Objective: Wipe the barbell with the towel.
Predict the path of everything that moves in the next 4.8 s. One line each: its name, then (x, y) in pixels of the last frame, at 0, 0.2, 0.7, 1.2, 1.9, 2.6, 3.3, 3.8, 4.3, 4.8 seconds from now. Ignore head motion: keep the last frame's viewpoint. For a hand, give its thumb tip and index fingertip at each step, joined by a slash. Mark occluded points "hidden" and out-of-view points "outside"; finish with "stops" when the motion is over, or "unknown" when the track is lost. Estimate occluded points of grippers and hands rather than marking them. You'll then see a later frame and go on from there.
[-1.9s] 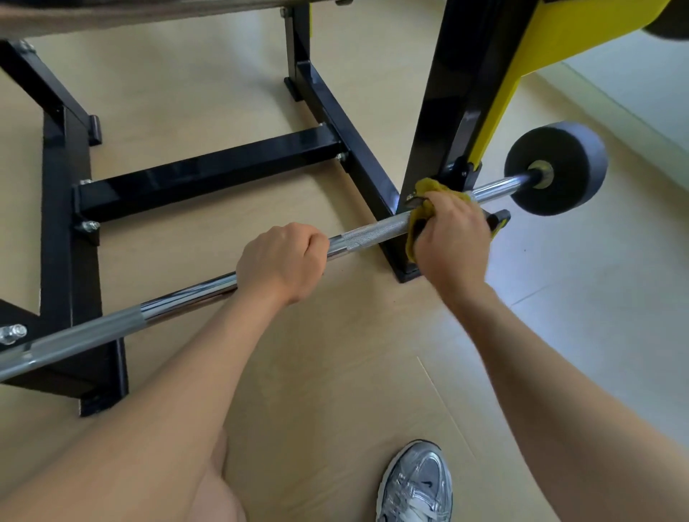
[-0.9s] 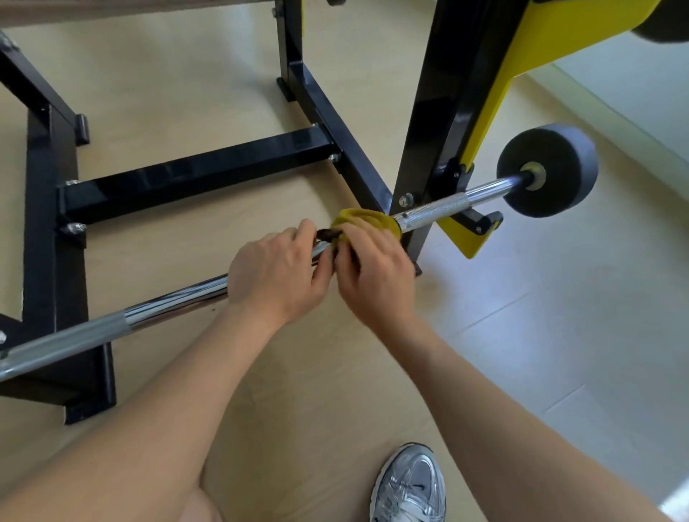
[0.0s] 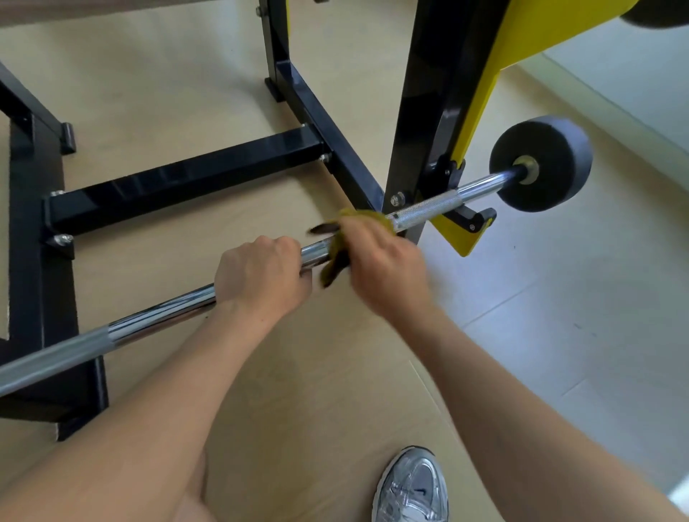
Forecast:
yellow and dark gray towel: (350, 231) (432, 198) (435, 200) (404, 226) hidden hidden (71, 368) (57, 364) (110, 354) (35, 347)
left hand: (308, 260)/(290, 262) (305, 265)/(285, 265) (310, 271)/(291, 272) (314, 269)/(310, 252) (186, 196)/(225, 232) (19, 211)/(107, 258) outside outside outside outside
right hand: (354, 237)/(343, 223) (426, 206)/(434, 182) (436, 208)/(462, 183) (416, 214)/(391, 219) (192, 312)/(207, 298) (114, 345)/(131, 317) outside/(75, 366) (57, 382)/(59, 365) (106, 365)/(113, 356) outside

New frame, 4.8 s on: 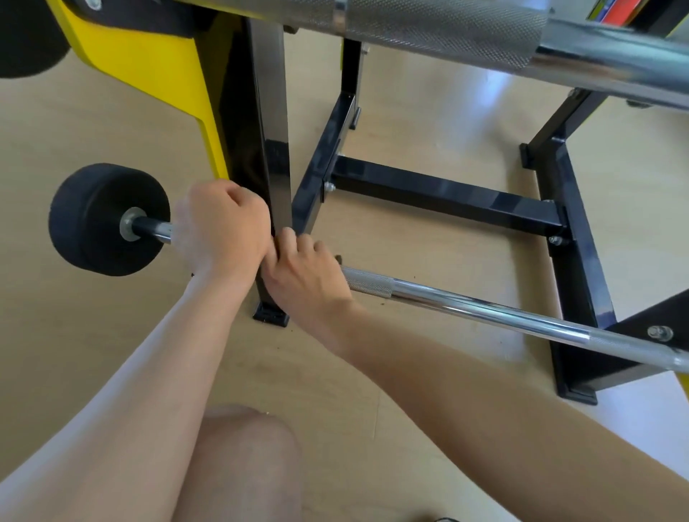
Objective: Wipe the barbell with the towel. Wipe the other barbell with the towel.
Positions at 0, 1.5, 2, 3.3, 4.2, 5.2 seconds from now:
yellow and dark gray towel: (337, 262) hidden hidden hidden outside outside

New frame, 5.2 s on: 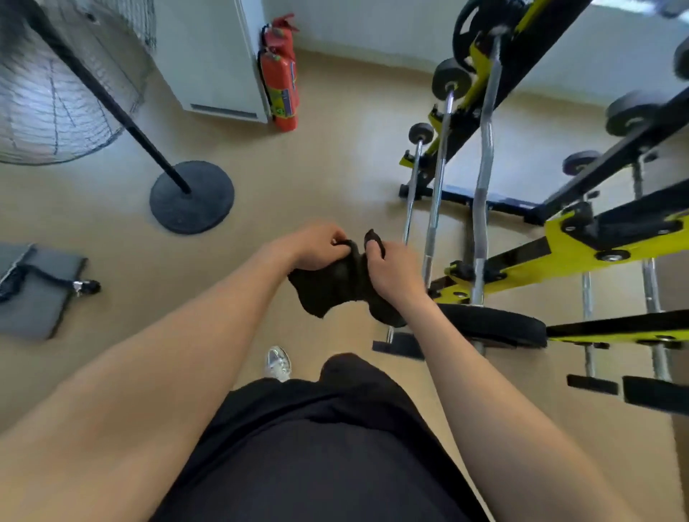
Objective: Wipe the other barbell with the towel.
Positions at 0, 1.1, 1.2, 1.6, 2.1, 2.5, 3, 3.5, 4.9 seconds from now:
yellow and dark gray towel: (344, 280) (494, 112) (518, 106) (535, 117) (497, 132) (488, 121) (488, 144) (483, 152) (492, 279)
left hand: (351, 247)/(345, 255) (481, 79)/(477, 88) (511, 68)/(510, 78) (522, 94)/(521, 103) (489, 116)/(484, 119) (496, 110)/(503, 114) (495, 114)/(506, 121) (495, 120)/(504, 130) (486, 181)/(483, 189)
right hand: (373, 240)/(370, 266) (516, 129)/(511, 135) (542, 123)/(539, 131) (517, 148)/(514, 152) (496, 142)/(504, 150) (490, 110)/(492, 129) (478, 148)/(484, 155) (500, 151)/(484, 164) (475, 263)/(494, 290)

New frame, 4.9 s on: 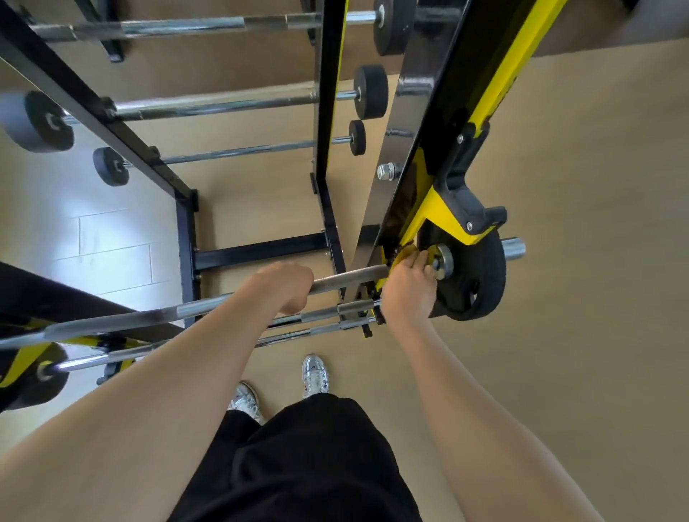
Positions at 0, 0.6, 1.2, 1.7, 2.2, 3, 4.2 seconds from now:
yellow and dark gray towel: (406, 256) (361, 261) (278, 300) (136, 328) (11, 323) outside (35, 331)
left hand: (294, 294)/(299, 294) (284, 291)/(301, 289) (216, 298)/(234, 283) (64, 334)/(80, 333) outside outside outside/(5, 327)
right hand: (393, 276)/(419, 252) (347, 287)/(353, 279) (286, 283)/(282, 290) (154, 320)/(153, 316) (13, 364)/(17, 342) outside/(7, 343) (37, 348)/(57, 329)

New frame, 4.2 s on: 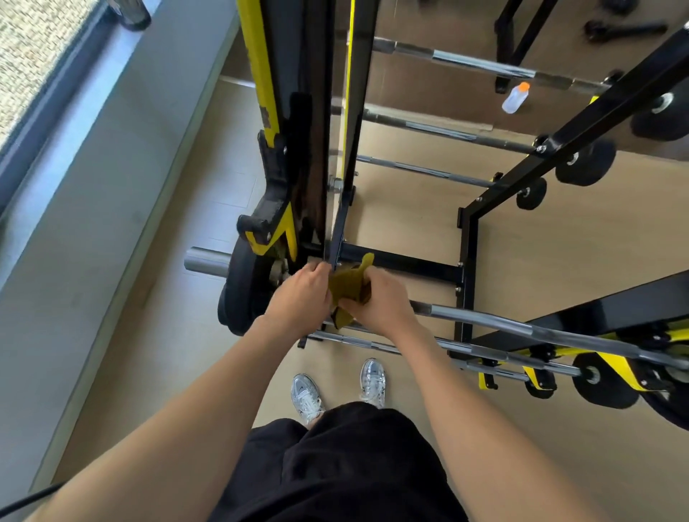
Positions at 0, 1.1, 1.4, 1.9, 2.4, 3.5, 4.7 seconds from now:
yellow and dark gray towel: (348, 286) (371, 297) (360, 307) (369, 295) (361, 292) (354, 291) (474, 319)
curl barbell with black plates: (482, 319) (482, 319) (484, 320) (480, 319) (465, 316) (459, 318) (474, 321)
left hand: (328, 284)/(330, 274) (323, 290)/(329, 282) (303, 295)/(331, 278) (307, 292)/(331, 286) (313, 293)/(333, 277) (317, 308)/(330, 283) (328, 316)/(331, 278)
right hand: (341, 300)/(357, 290) (340, 308)/(348, 287) (339, 274)/(353, 296) (350, 300)/(354, 284) (358, 269)/(361, 290) (345, 285)/(359, 295) (484, 331)/(478, 309)

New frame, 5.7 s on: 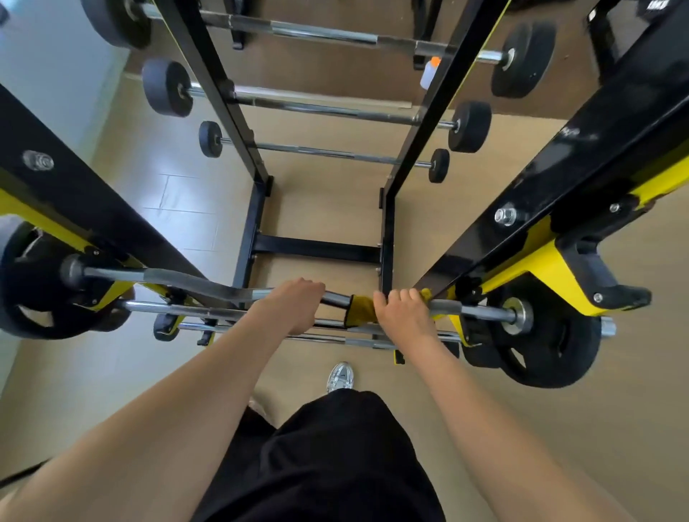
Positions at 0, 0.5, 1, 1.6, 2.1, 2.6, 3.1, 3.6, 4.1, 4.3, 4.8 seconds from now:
yellow and dark gray towel: (368, 309) (364, 308) (395, 295) (395, 313) (402, 306) (390, 312) (381, 304) (391, 296) (393, 296) (431, 307) (403, 298)
left hand: (305, 307)/(318, 296) (314, 307)/(322, 296) (387, 302)/(387, 293) (373, 288)/(380, 285) (360, 306)/(372, 288) (337, 300)/(338, 292) (337, 299)/(337, 292) (335, 300)/(337, 293) (339, 298)/(337, 292) stops
right hand: (390, 314)/(387, 300) (362, 323)/(357, 305) (382, 274)/(399, 265) (412, 297)/(435, 268) (414, 317)/(413, 300) (383, 291)/(411, 312) (389, 288)/(400, 301) (398, 281)/(409, 302) (409, 309)/(404, 297) (450, 320)/(445, 296) (414, 325)/(413, 289)

